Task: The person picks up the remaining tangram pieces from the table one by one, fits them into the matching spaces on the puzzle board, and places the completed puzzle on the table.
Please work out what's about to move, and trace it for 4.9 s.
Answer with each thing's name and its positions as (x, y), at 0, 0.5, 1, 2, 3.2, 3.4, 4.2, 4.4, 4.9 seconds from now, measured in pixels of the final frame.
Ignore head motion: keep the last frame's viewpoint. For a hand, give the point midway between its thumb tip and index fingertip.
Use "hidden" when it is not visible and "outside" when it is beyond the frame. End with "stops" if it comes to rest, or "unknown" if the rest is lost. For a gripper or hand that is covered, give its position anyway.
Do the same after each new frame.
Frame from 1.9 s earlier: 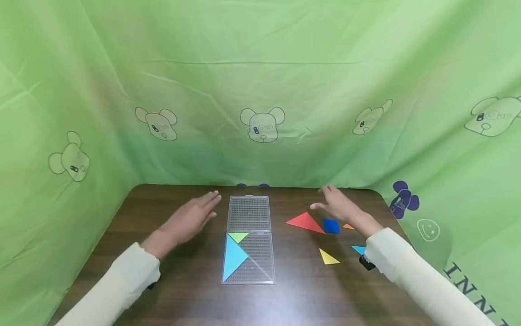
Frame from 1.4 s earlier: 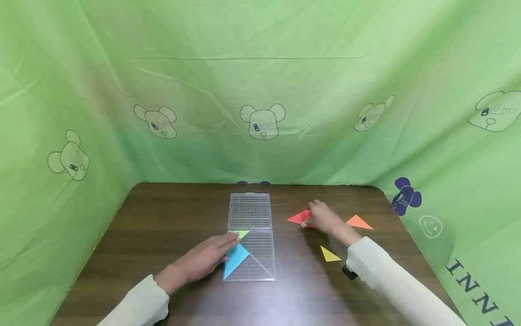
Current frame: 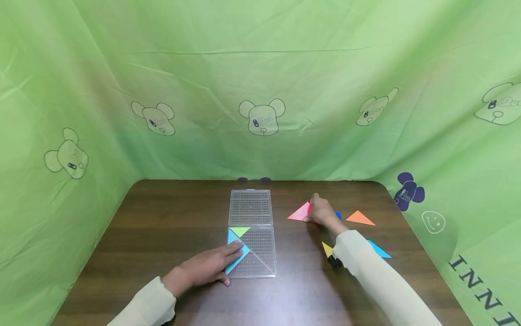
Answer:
large red triangle tangram piece: (304, 214) (308, 213) (305, 210) (299, 210) (280, 222) (278, 225) (267, 237) (265, 241) (259, 250)
right hand: (314, 212) (318, 210) (317, 207) (311, 204) (290, 215) (286, 219) (274, 232) (272, 235) (266, 244)

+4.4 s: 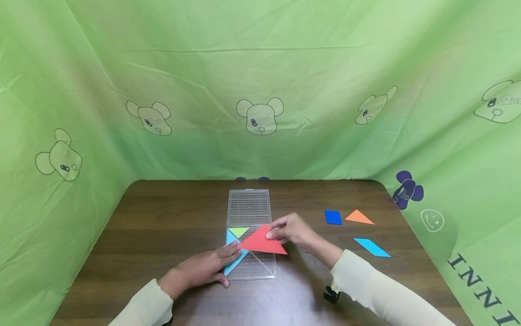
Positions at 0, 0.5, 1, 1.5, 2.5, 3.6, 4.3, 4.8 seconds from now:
large red triangle tangram piece: (264, 242) (258, 252) (255, 259) (251, 265) (250, 268) stops
right hand: (271, 236) (265, 245) (261, 253) (257, 260) stops

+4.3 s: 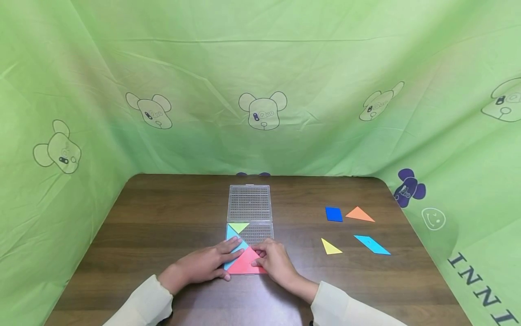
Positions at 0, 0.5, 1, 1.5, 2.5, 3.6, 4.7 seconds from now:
light blue parallelogram tangram piece: (372, 244) (372, 244) (372, 244) (372, 244) (367, 242) (370, 245) (353, 226)
right hand: (255, 258) (256, 257) (256, 257) (257, 258) (362, 240) (373, 245) (360, 224)

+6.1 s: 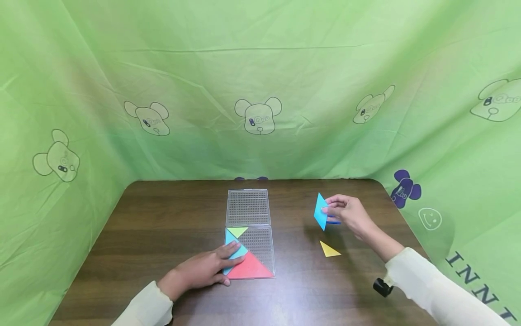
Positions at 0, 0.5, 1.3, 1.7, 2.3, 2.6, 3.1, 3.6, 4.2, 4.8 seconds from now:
light blue parallelogram tangram piece: (321, 211) (310, 208) (291, 211) (284, 214) (274, 222) (271, 229) (268, 238) (267, 249) (267, 253) (266, 254)
right hand: (330, 208) (319, 205) (298, 207) (290, 208) (279, 216) (275, 223) (272, 232) (269, 240) (267, 244) (266, 246)

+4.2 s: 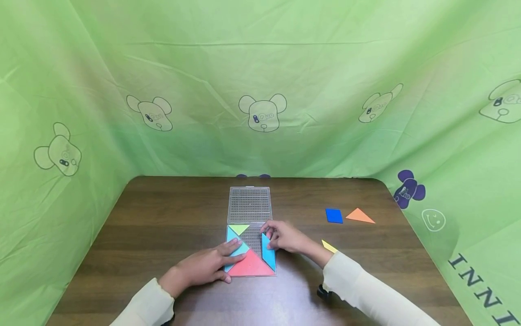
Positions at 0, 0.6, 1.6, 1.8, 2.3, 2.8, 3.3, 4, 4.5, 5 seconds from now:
dark blue square tangram piece: (334, 216) (334, 216) (334, 216) (334, 216) (334, 216) (333, 215) (333, 215) (336, 216) (330, 205) (321, 190)
right hand: (269, 243) (268, 245) (268, 245) (268, 244) (283, 230) (325, 211) (336, 216) (340, 213) (338, 200) (333, 189)

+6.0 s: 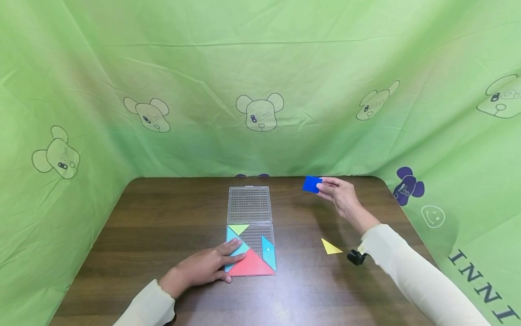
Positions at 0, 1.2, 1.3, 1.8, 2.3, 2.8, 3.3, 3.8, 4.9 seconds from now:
dark blue square tangram piece: (312, 185) (294, 186) (293, 186) (290, 188) (284, 197) (277, 202) (270, 208) (264, 215) (251, 232)
right hand: (326, 183) (306, 184) (305, 183) (300, 186) (295, 195) (287, 201) (280, 206) (273, 213) (257, 226)

